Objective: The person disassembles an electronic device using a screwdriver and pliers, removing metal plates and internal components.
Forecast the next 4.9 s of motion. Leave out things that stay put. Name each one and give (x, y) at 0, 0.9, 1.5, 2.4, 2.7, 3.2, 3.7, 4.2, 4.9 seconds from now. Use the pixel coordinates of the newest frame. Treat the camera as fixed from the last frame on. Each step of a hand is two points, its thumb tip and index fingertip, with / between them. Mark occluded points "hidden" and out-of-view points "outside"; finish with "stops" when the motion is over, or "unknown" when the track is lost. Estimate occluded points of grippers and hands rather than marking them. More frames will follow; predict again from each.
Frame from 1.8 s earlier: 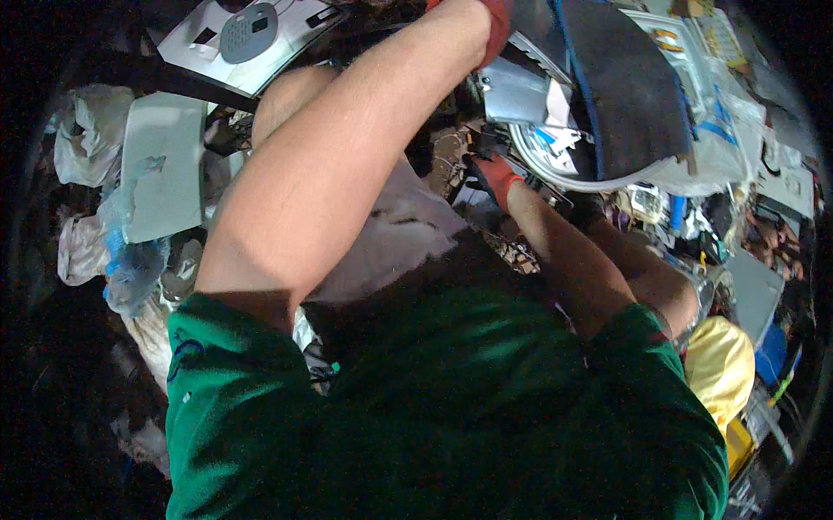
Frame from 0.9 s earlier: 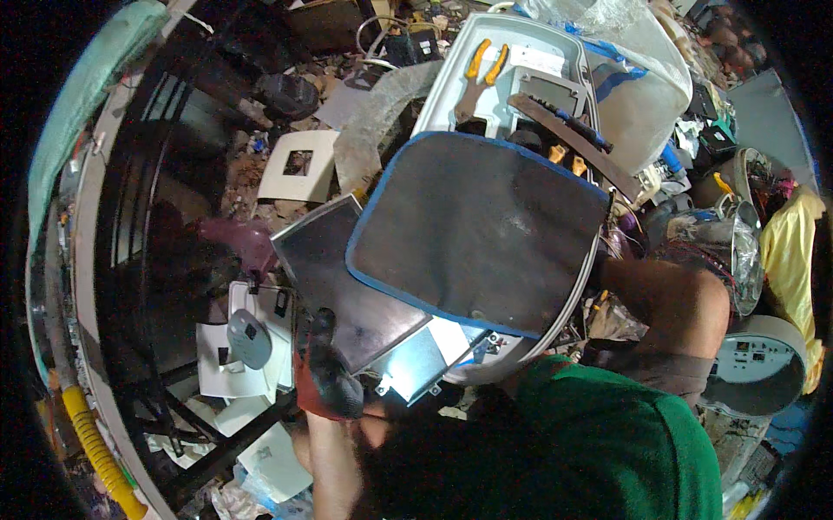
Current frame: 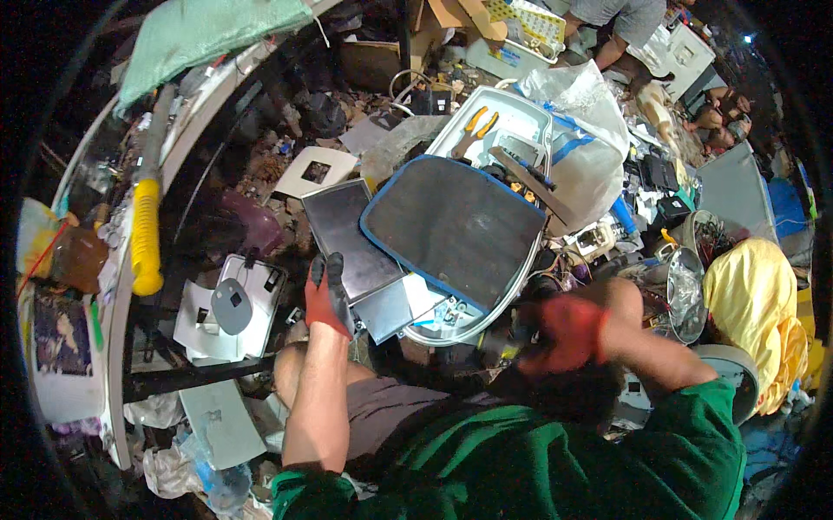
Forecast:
LCD panel with green circuit board and ribbon cable: (349, 240) (429, 274) (517, 339) (531, 352) (541, 348) (547, 354) (538, 351) (545, 351) (544, 354)
left hand: (337, 256)/(328, 251) (385, 354)/(381, 326) (464, 363)/(447, 331) (487, 368)/(463, 328) (496, 359)/(481, 318) (507, 354)/(508, 320) (500, 357)/(469, 314) (517, 354)/(514, 324) (509, 342)/(524, 329)
right hand: (529, 370)/(530, 337) (530, 226)/(487, 212) (571, 351)/(546, 324) (591, 364)/(584, 334) (592, 369)/(592, 336) (578, 372)/(608, 331) (564, 361)/(583, 330) stops

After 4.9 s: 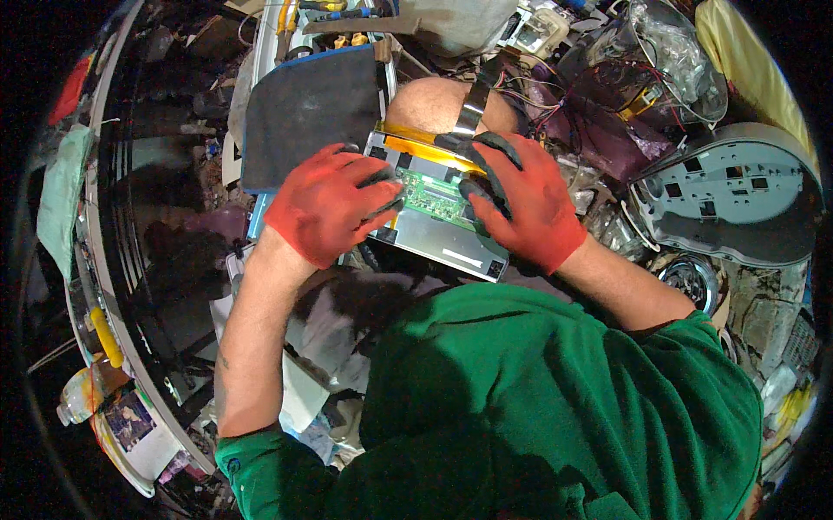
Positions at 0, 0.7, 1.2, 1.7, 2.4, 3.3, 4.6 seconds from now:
LCD panel with green circuit board and ribbon cable: (439, 205) (438, 203) (434, 204) (438, 201) (454, 196) stops
screwdriver with black and yellow handle: (325, 6) (325, 6) (325, 6) (325, 6) (323, 4) (492, 134) (484, 248)
left hand: (382, 214)/(392, 189) (390, 174)/(389, 142) (399, 231)/(377, 210) (403, 229)/(379, 212) (415, 227)/(386, 206) (414, 234)/(381, 204) (414, 228)/(369, 195)
right hand: (476, 196)/(480, 147) (470, 197)/(474, 149) (476, 191)/(480, 144) (484, 192)/(488, 144) (311, 13)/outside (453, 177)/(419, 123) (494, 277)/(480, 236)

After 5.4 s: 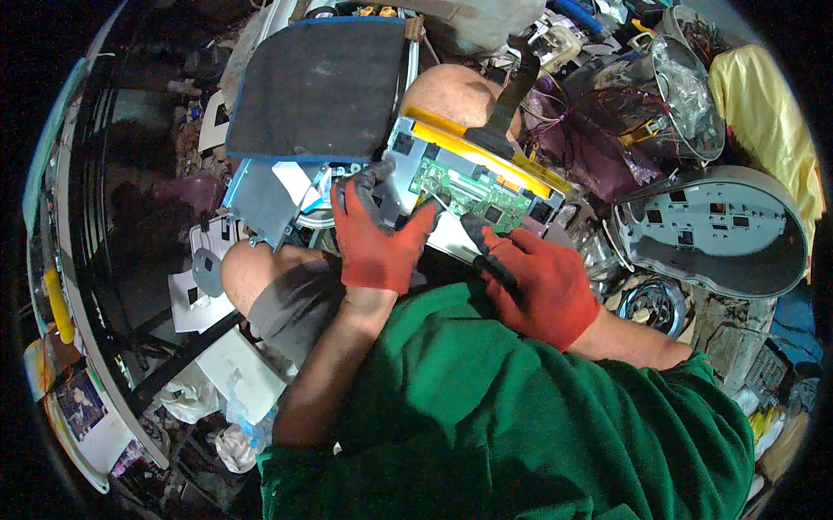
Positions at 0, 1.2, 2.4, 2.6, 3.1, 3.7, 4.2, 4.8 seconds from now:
screwdriver with black and yellow handle: (479, 250) (526, 232) (577, 226) (573, 210) (564, 211) (562, 210) (556, 220) (570, 217)
left hand: (431, 207)/(383, 169) (386, 234)/(369, 206) (450, 240)/(404, 166) (462, 239)/(409, 164) (463, 234)/(465, 179) (454, 209)/(465, 184) (463, 214)/(473, 182) (464, 208)/(466, 157)
right hand: (497, 282)/(488, 229) (530, 254)/(525, 199) (597, 274)/(584, 219) (602, 262)/(578, 210) (601, 243)/(573, 213) (589, 244)/(567, 211) (584, 248)/(561, 220) (597, 264)/(582, 224)

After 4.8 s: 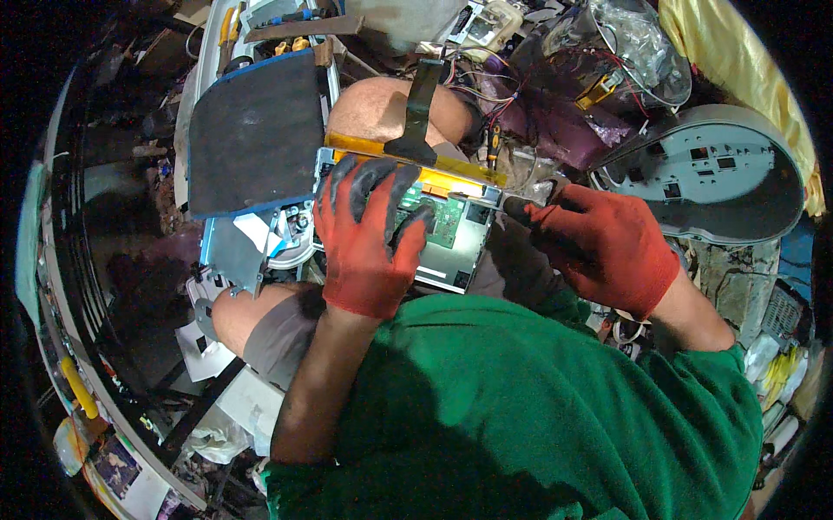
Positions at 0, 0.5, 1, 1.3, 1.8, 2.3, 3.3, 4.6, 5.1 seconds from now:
LCD panel with green circuit board and ribbon cable: (407, 218) (406, 217) (405, 214) (402, 215) (400, 214) (397, 216) (427, 223) (445, 212) (449, 207)
screwdriver with black and yellow handle: (514, 212) (512, 204) (507, 203) (506, 213) (510, 187) (507, 181) (519, 145) (520, 172) (523, 184)
left hand: (409, 224)/(397, 174) (420, 229)/(391, 175) (413, 224)/(385, 170) (418, 227)/(390, 166) (410, 223)/(389, 167) (368, 224)/(300, 178) (382, 231)/(310, 197) (431, 214)/(413, 166) (433, 191)/(430, 158)
right hand: (558, 254)/(532, 214) (565, 224)/(545, 209) (556, 249)/(525, 208) (517, 239)/(508, 186) (500, 222)/(502, 172) (502, 212)/(493, 180) (522, 180)/(513, 125) (555, 201)/(523, 162) (548, 213)/(524, 169)

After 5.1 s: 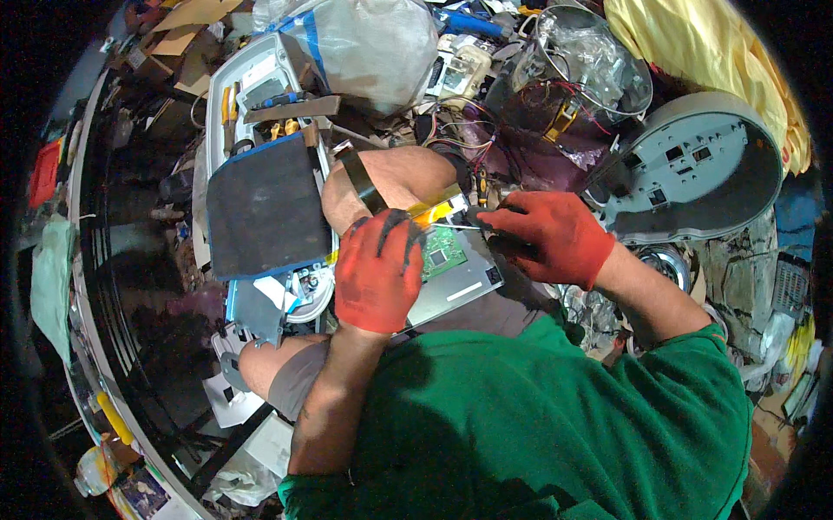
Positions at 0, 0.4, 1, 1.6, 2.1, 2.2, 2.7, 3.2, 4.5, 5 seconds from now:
LCD panel with green circuit board and ribbon cable: (427, 260) (428, 263) (427, 265) (426, 265) (419, 271) (419, 270) (414, 275) (413, 276) (423, 315) (402, 304)
screwdriver with black and yellow handle: (487, 230) (514, 237) (472, 214) (471, 219) (474, 215) (480, 200) (449, 184) (457, 186) (540, 219) (510, 231)
left hand: (412, 248)/(405, 221) (400, 251)/(389, 216) (402, 255)/(390, 222) (404, 253)/(390, 221) (392, 235)/(381, 210) (386, 232)/(379, 214) (309, 249)/(310, 219) (338, 281)/(326, 259) (363, 359)/(354, 353) (351, 343)/(330, 318)
right hand: (514, 251)/(484, 218) (527, 256)/(504, 211) (466, 244)/(456, 204) (465, 247)/(459, 206) (468, 239)/(463, 197) (469, 232)/(479, 174) (448, 207)/(448, 185) (451, 213)/(449, 179) (526, 256)/(506, 220) (498, 259)/(480, 232)

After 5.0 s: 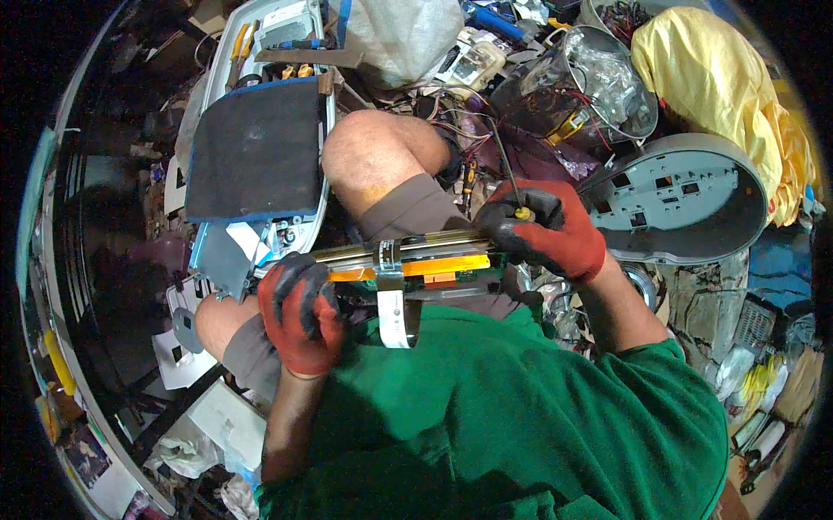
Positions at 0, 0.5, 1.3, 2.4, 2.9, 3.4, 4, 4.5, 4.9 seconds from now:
LCD panel with green circuit board and ribbon cable: (397, 264) (407, 258) (370, 298) (300, 321) (284, 311) (252, 302) (247, 286) (262, 252) (372, 167)
screwdriver with black and yellow handle: (521, 209) (509, 196) (402, 244) (264, 238) (244, 216) (341, 172) (348, 273) (371, 286) (466, 197)
left hand: (331, 300)/(313, 270) (336, 278)/(306, 242) (322, 220)/(351, 213) (262, 293)/(286, 263) (260, 269)/(288, 241) (234, 257)/(263, 227) (232, 260)/(258, 226) (262, 265)/(291, 235) (309, 260)/(282, 225)
right hand: (506, 233)/(488, 206) (493, 215)/(478, 192) (391, 287)/(359, 246) (262, 271)/(248, 242) (235, 243)/(234, 229) (320, 199)/(297, 186) (358, 329)/(330, 248) (359, 308)/(336, 247) (440, 206)/(424, 184)

